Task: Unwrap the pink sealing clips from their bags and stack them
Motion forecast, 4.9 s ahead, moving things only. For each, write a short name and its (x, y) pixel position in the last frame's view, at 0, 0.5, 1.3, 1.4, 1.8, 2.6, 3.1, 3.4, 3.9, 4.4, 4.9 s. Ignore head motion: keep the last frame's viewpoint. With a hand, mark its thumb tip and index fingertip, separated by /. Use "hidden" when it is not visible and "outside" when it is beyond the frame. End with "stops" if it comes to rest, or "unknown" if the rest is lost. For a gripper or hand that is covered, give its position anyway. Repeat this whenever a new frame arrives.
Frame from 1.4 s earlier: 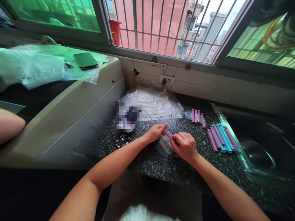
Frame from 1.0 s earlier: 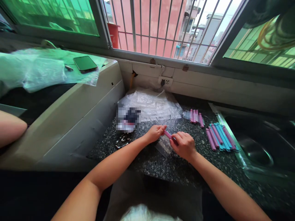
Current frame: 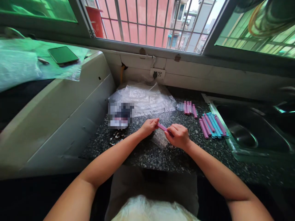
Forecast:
pink sealing clip: (163, 128) (163, 127) (165, 125) (164, 125) (164, 126) (164, 126) (163, 125) (165, 124) (170, 124) (172, 119) (174, 121)
small clear plastic bag: (159, 138) (160, 138) (160, 137) (160, 137) (161, 137) (161, 137) (160, 136) (161, 134) (159, 126) (158, 122) (159, 124)
left hand: (161, 117)/(156, 126) (161, 117)/(157, 126) (165, 128)/(162, 123) (165, 128)/(164, 122) (165, 129)/(163, 124) (161, 119)/(163, 124) (165, 127)/(163, 124) (164, 125)/(162, 123) (158, 118)/(157, 116) (154, 112)/(152, 111) (157, 115)/(155, 112)
right hand: (166, 131)/(168, 134) (166, 131)/(169, 134) (167, 129)/(169, 131) (167, 129)/(169, 131) (167, 129)/(169, 131) (167, 129)/(169, 130) (167, 129)/(169, 130) (169, 127)/(170, 128) (177, 124)/(177, 125) (184, 121)/(183, 121) (177, 124)/(178, 120)

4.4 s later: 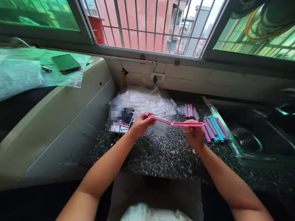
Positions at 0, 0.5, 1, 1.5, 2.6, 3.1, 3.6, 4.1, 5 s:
pink sealing clip: (174, 124) (175, 125) (173, 128) (173, 128) (172, 129) (172, 127) (166, 127) (165, 127) (164, 129)
small clear plastic bag: (159, 127) (160, 129) (161, 132) (162, 133) (150, 131) (149, 130) (151, 134) (154, 135) (153, 138)
left hand: (155, 117)/(153, 115) (158, 120)/(156, 117) (160, 123)/(158, 119) (162, 127)/(159, 128) (151, 116)/(152, 122) (150, 116)/(150, 121) (155, 119)/(153, 125) (156, 121)/(154, 127) (162, 125)/(158, 128)
right hand: (185, 125)/(184, 125) (178, 128)/(179, 124) (173, 129)/(173, 128) (173, 129)/(173, 129) (171, 131)/(171, 129) (175, 128)/(174, 126) (171, 131)/(170, 127) (170, 132)/(167, 129) (166, 134)/(165, 131)

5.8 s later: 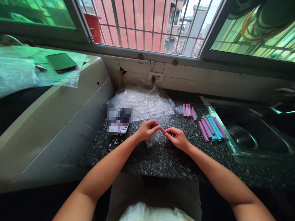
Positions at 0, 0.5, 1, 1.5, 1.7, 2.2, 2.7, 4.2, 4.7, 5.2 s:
pink sealing clip: (162, 130) (161, 129) (172, 130) (203, 127) (204, 128) (205, 129) (202, 131) stops
small clear plastic bag: (153, 139) (153, 138) (160, 137) (189, 142) (191, 141) (190, 138) (177, 135) (135, 100) (135, 97) hidden
left hand: (161, 127)/(157, 129) (162, 126)/(158, 128) (168, 125)/(164, 127) (195, 135)/(197, 127) (198, 133)/(201, 124) (197, 131)/(200, 124) (184, 127)/(188, 120) (131, 96)/(130, 98) (131, 94)/(128, 92) (174, 104)/(173, 105)
right hand: (165, 134)/(164, 134) (165, 132)/(164, 132) (175, 134)/(176, 134) (206, 131)/(206, 131) (207, 132)/(207, 132) (204, 132)/(206, 133) (198, 132)/(196, 132) (142, 99)/(143, 101) (150, 102)/(152, 104) (192, 113)/(194, 114)

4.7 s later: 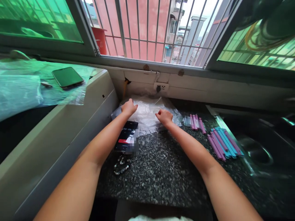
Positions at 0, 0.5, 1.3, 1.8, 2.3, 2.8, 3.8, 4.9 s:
pink sealing clip: (202, 125) (202, 125) (203, 125) (189, 128) (171, 147) (168, 148) (171, 151) (171, 152)
small clear plastic bag: hidden hidden (197, 129) (184, 135) (166, 155) (163, 156) (168, 160) (169, 161)
left hand: (137, 105)/(133, 103) (182, 116)/(180, 116) (202, 117)/(197, 115) (185, 123)/(181, 123) (172, 138)/(163, 141) (167, 142)/(160, 143) (168, 141)/(164, 152) (168, 142)/(165, 153)
right hand: (156, 113)/(157, 115) (201, 126)/(202, 126) (206, 128)/(207, 129) (196, 134)/(198, 134) (177, 151)/(179, 152) (170, 152)/(172, 149) (174, 154)/(175, 155) (176, 156)/(177, 158)

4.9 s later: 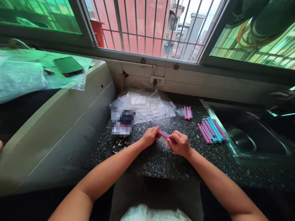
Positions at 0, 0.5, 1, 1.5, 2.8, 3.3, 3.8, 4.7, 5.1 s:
pink sealing clip: (164, 134) (166, 133) (165, 132) (164, 128) (171, 128) (169, 129) (174, 125) (165, 128) (162, 127)
small clear plastic bag: (162, 142) (165, 141) (165, 142) (162, 135) (162, 133) (162, 133) (154, 124) (154, 130) (154, 133)
left hand: (161, 125)/(159, 137) (162, 126)/(161, 136) (168, 136)/(165, 132) (162, 128)/(159, 126) (161, 127)/(158, 124) (161, 128)/(159, 127) (151, 120)/(148, 121) (153, 119)/(152, 126) (154, 120)/(153, 127)
right hand: (169, 138)/(169, 140) (170, 136)/(170, 137) (170, 137)/(170, 137) (172, 133)/(171, 132) (174, 131)/(175, 129) (173, 131)/(174, 130) (178, 128)/(179, 127) (171, 133)/(171, 132) (170, 134)/(168, 131)

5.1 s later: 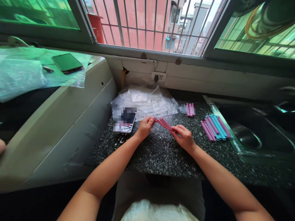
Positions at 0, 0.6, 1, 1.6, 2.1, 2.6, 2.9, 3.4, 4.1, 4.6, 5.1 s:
pink sealing clip: (164, 125) (164, 126) (164, 126) (166, 128) (166, 128) (167, 128) (169, 129) (188, 125) (203, 126) (203, 128) (206, 131)
small clear plastic bag: (156, 130) (157, 132) (157, 133) (159, 134) (159, 135) (161, 134) (162, 135) (180, 130) (191, 131) (184, 129) (174, 130)
left hand: (155, 117)/(154, 124) (161, 122)/(157, 124) (161, 123)/(158, 124) (164, 125)/(161, 125) (164, 125)/(160, 126) (164, 124)/(161, 126) (165, 124)/(161, 128) (185, 120)/(182, 122) (200, 124)/(195, 121) (191, 118)/(190, 120) (172, 124)/(175, 126)
right hand: (172, 131)/(169, 128) (171, 132)/(168, 130) (170, 132)/(169, 130) (169, 132)/(169, 133) (169, 132)/(169, 133) (170, 132)/(171, 133) (170, 133)/(172, 134) (189, 130)/(191, 132) (196, 127)/(199, 126) (198, 127)/(201, 126) (182, 125)/(181, 125)

